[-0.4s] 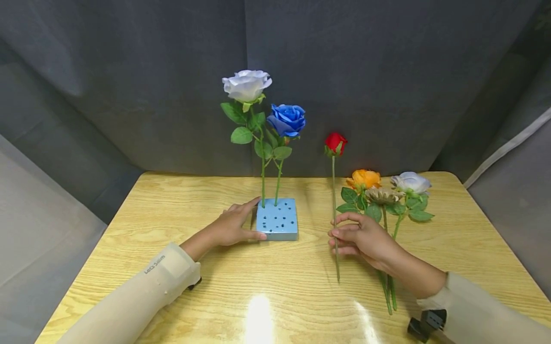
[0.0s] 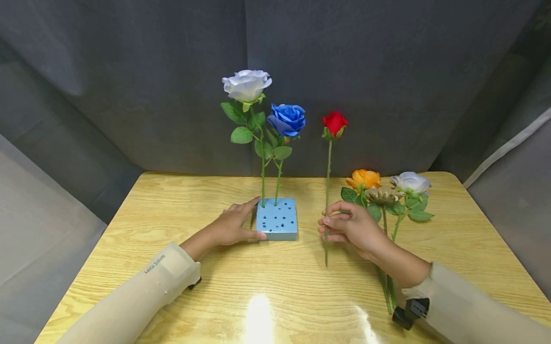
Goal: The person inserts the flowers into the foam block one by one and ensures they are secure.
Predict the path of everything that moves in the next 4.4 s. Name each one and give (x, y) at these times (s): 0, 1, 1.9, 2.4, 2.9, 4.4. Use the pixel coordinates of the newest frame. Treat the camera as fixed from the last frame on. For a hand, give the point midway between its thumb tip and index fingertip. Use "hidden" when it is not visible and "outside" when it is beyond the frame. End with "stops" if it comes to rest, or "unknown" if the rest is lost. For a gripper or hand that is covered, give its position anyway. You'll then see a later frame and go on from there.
red rose: (329, 172) (324, 139) (311, 129) (304, 134) (302, 139) (301, 143)
right hand: (331, 216) (317, 190) (303, 178) (299, 183) (298, 188) (296, 192)

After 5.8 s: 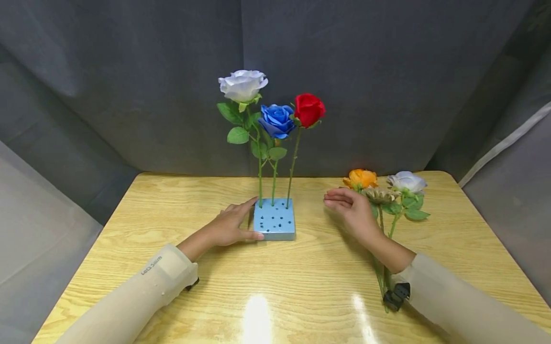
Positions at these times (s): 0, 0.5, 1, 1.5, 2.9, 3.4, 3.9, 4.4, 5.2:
orange rose: (359, 219) (359, 219) (359, 219) (359, 219) (356, 222) (359, 220) (359, 219) (359, 214) (356, 200)
right hand: (333, 197) (349, 206) (362, 214) (369, 222) (367, 239) (368, 237) (366, 235) (363, 232) (358, 223)

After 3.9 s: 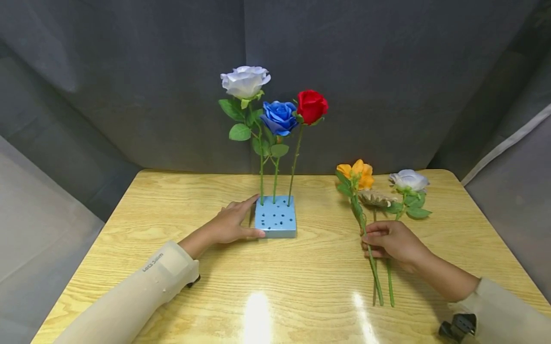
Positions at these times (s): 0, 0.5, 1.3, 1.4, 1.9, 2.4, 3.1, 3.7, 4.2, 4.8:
orange rose: (361, 217) (361, 212) (358, 199) (358, 198) (350, 200) (341, 192) (352, 162) (323, 144) (301, 140) (284, 138)
right hand: (368, 233) (365, 230) (360, 222) (360, 220) (353, 224) (347, 231) (341, 223) (319, 214) (295, 204) (278, 196)

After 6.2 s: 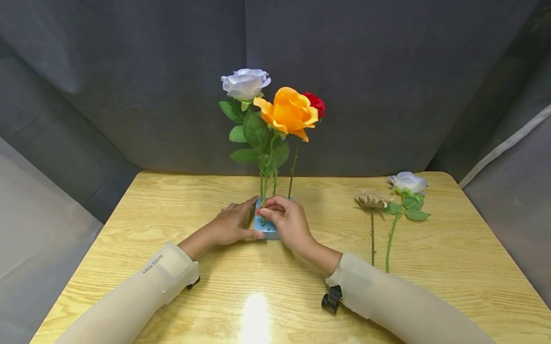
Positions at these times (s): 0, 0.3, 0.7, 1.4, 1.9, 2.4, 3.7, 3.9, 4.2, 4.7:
right hand: (269, 208) (268, 211) (268, 211) (269, 209) (282, 210) (298, 213) (349, 222) (356, 223) (365, 227) (378, 232)

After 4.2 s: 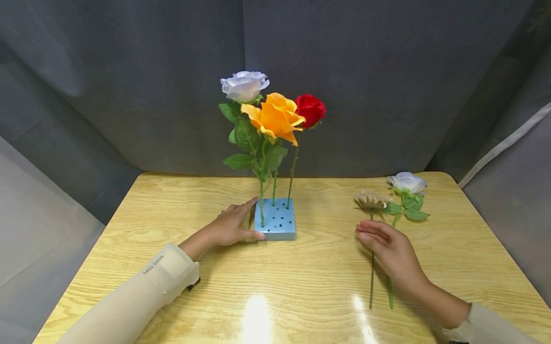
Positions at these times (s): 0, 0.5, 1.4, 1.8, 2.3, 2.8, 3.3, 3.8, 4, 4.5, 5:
cream sunflower: (372, 232) (372, 232) (372, 232) (372, 232) (372, 232) (361, 232) (361, 230) (352, 223) (349, 217) (342, 205) (331, 196)
pale lavender rose: (394, 222) (394, 222) (394, 222) (393, 221) (384, 218) (394, 222) stops
right hand: (364, 227) (377, 232) (381, 238) (376, 242) (368, 244) (367, 246) (367, 244) (362, 238) (357, 235) (346, 230) (332, 225)

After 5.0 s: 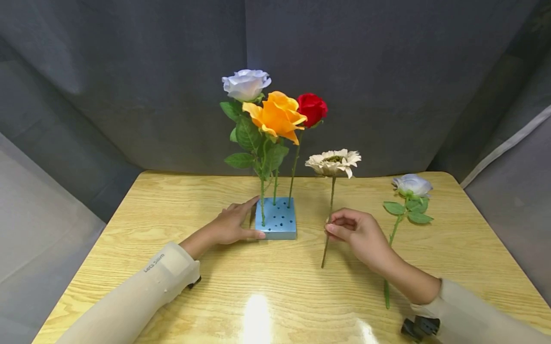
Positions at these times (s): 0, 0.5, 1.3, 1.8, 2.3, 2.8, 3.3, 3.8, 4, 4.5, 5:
cream sunflower: (332, 195) (316, 186) (294, 172) (290, 170) (287, 173) (285, 177) (281, 181) stops
right hand: (333, 225) (318, 215) (295, 198) (291, 194) (289, 196) (287, 200) (285, 203) (285, 203) (286, 202) (290, 202) (306, 206)

